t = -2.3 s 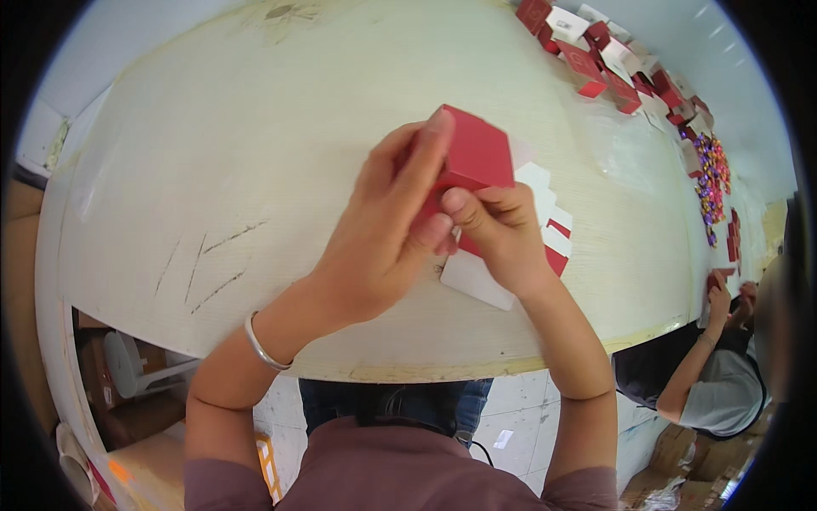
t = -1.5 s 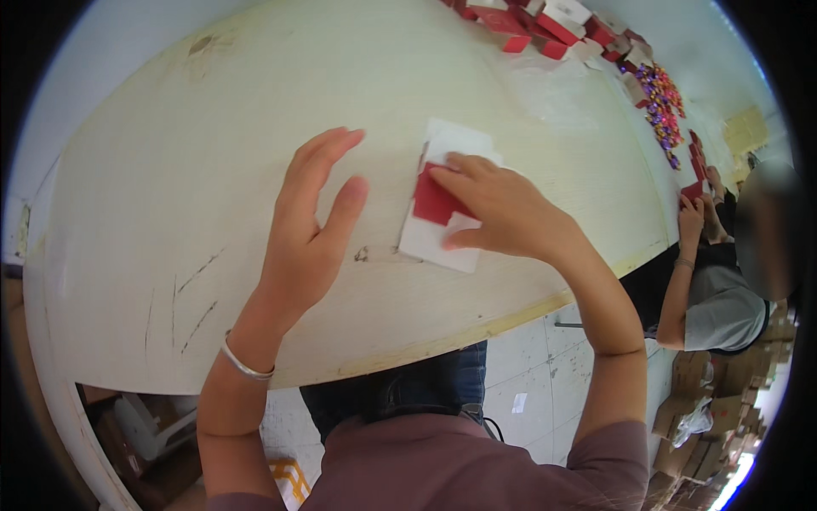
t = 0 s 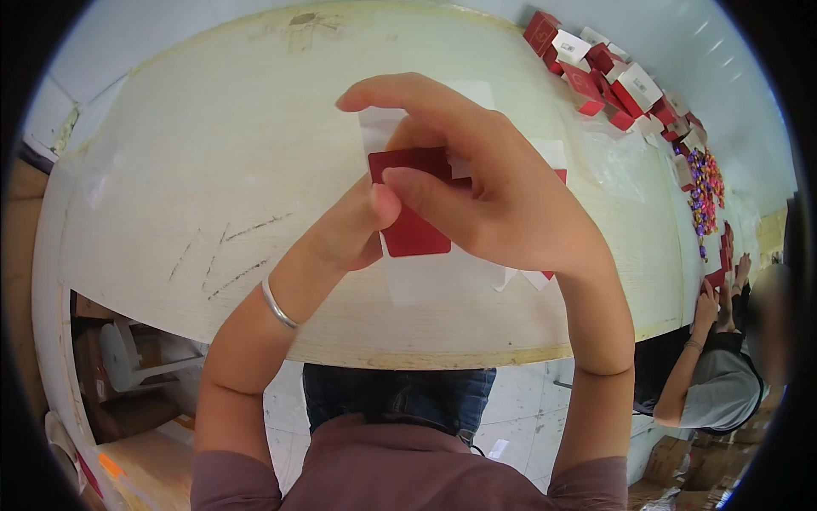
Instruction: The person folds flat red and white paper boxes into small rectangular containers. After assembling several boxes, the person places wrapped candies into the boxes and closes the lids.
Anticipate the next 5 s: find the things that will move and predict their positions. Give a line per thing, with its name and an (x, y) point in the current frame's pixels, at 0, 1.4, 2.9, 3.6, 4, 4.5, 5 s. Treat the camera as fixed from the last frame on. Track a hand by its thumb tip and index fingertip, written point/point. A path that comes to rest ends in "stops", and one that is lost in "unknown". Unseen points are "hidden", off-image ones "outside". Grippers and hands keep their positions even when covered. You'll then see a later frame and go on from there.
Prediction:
red and white paper box: (428, 204) (471, 192) (452, 189) (472, 166) (429, 152) (445, 192) (457, 188)
left hand: (385, 198)/(449, 151) (444, 197)/(425, 86) (425, 156)/(433, 124) (461, 199)/(454, 137) (447, 172)/(370, 86) (452, 213)/(455, 126) (452, 179)/(448, 119)
right hand: (404, 182)/(361, 120) (529, 144)/(503, 159) (488, 189)/(480, 133) (497, 181)/(490, 183) (482, 197)/(468, 203) (473, 190)/(459, 178) (495, 185)/(476, 176)

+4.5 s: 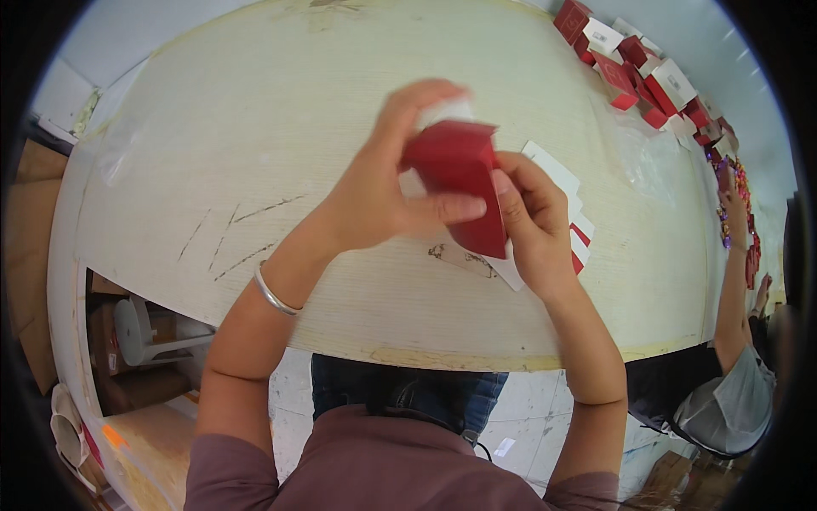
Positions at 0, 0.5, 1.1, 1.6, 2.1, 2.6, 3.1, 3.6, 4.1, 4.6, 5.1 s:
red and white paper box: (460, 179) (473, 175) (475, 185) (482, 186) (478, 193) (490, 182) (513, 183) (492, 153) (495, 147) (517, 146) (495, 120)
left hand: (467, 203)/(473, 107) (466, 165)/(466, 99) (452, 156)/(481, 113) (464, 169)/(483, 123) (454, 153)/(489, 124) (486, 184)/(466, 108) (483, 222)/(487, 133) (482, 188)/(457, 97) (464, 168)/(466, 108) (480, 181)/(486, 113) (468, 180)/(484, 109)
right hand: (491, 179)/(477, 164) (516, 174)/(496, 164) (505, 191)/(494, 181) (509, 168)/(489, 156) (498, 171)/(480, 171) (490, 174)/(480, 165) (548, 134)/(517, 132) (515, 163)/(477, 152) (499, 169)/(467, 169) (498, 181)/(469, 160) (533, 153)/(496, 173)

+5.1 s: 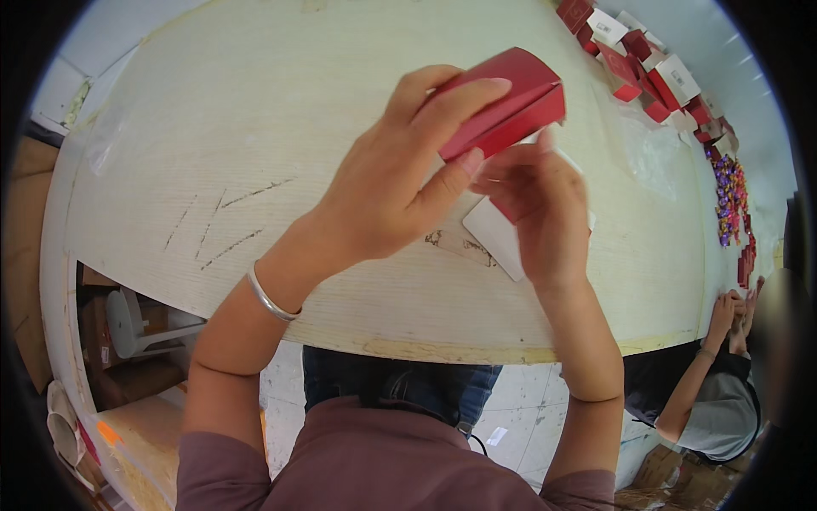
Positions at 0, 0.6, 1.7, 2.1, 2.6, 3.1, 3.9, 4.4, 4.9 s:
red and white paper box: (504, 102) (481, 188) (460, 215) (446, 228) (463, 196) (471, 197) (454, 188) hidden hidden
red and white paper box: (508, 217) (508, 217) (508, 217) (508, 217) (508, 217) (508, 217) (508, 217) (537, 214) (558, 230)
left hand: (472, 165)/(494, 89) (474, 192)/(481, 132) (468, 149)/(448, 145) (463, 140)/(434, 141) (466, 140)/(474, 118) (467, 178)/(482, 118) (359, 106)/(392, 58) (423, 139)/(442, 108) (462, 189)/(476, 148)
right hand: (541, 139)/(501, 159) (515, 182)/(497, 126) (499, 177)/(468, 147) (477, 194)/(439, 140) (477, 185)/(464, 111) (504, 180)/(464, 116) (524, 123)/(493, 113) (500, 211)/(506, 149) (539, 152)/(542, 117)

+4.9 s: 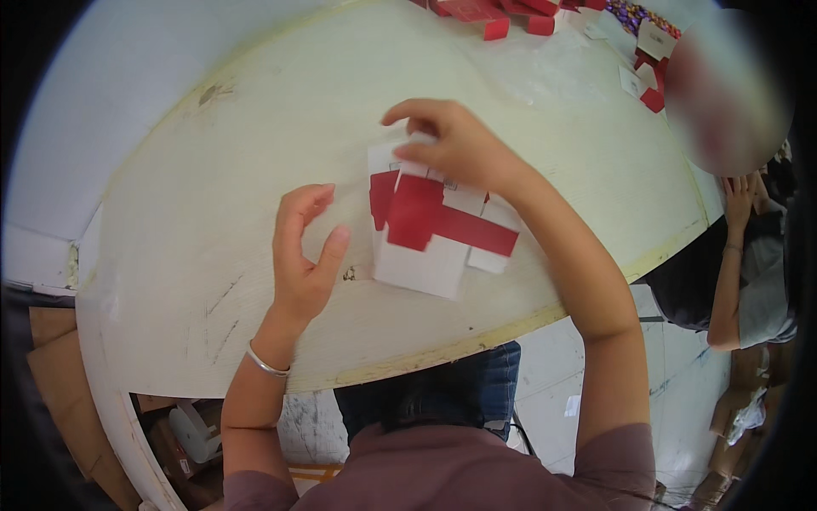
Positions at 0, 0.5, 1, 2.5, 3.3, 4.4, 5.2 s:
red and white paper box: (431, 220) (331, 179) (312, 211) (296, 207) (320, 212) (334, 251) (335, 265)
left hand: (338, 231)/(331, 193) (321, 202)/(317, 180) (331, 248)/(327, 226) (294, 216)/(247, 168) (320, 235)/(320, 211) (327, 233)/(324, 194) (331, 245)/(328, 204)
right hand: (398, 155)/(388, 121) (399, 109)/(413, 65) (356, 168)/(353, 157) (344, 209)/(341, 134) (372, 179)/(365, 160) (362, 211)/(335, 197) (347, 228)/(334, 217)

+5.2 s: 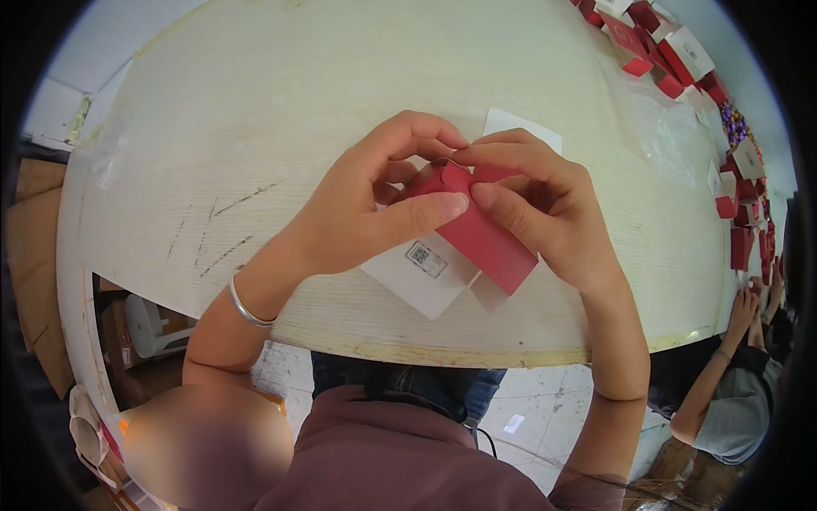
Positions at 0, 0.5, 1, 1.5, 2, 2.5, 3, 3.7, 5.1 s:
red and white paper box: (460, 233) (460, 235) (462, 241) (467, 243) (445, 156) (459, 221) (454, 182) (475, 191) (502, 179)
left hand: (444, 200)/(453, 148) (440, 201)/(463, 145) (447, 199)/(464, 149) (448, 200)/(467, 156) (390, 126)/(401, 93) (431, 186)/(449, 165) (424, 144)/(448, 101) (445, 181)/(473, 114) (348, 142)/(381, 60)
right hand: (480, 192)/(465, 169) (490, 188)/(470, 161) (489, 191)/(469, 164) (486, 192)/(465, 168) (504, 176)/(500, 101) (487, 234)/(455, 148) (504, 170)/(475, 182) (506, 177)/(485, 182) (511, 149)/(526, 201)

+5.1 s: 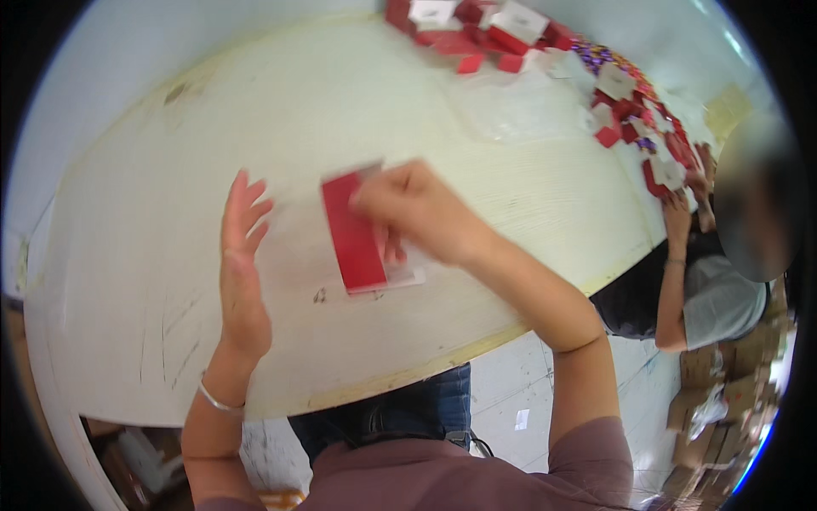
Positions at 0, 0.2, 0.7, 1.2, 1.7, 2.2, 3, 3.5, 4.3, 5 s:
red and white paper box: (357, 230) (502, 12) hidden hidden hidden hidden hidden hidden hidden hidden
red and white paper box: (402, 266) (402, 266) (384, 235) (342, 267) (312, 277) (281, 262) (292, 219) (295, 257) (296, 258) (290, 247)
left hand: (225, 256)/(241, 172) (250, 252)/(257, 178) (288, 244)/(291, 197) (203, 227)/(288, 187) (268, 262)/(282, 182) (227, 233)/(273, 174) (240, 243)/(271, 189) (261, 220)/(277, 173) (283, 231)/(284, 182) (273, 229)/(262, 169)
right hand: (355, 204)/(384, 238) (567, 2)/outside (362, 261)/(354, 211) (321, 270)/(322, 250) (342, 259)/(310, 214) (352, 266)/(317, 170) (370, 179)/(366, 181) (358, 235)/(348, 138) (350, 229)/(327, 176) (369, 210)/(338, 195)

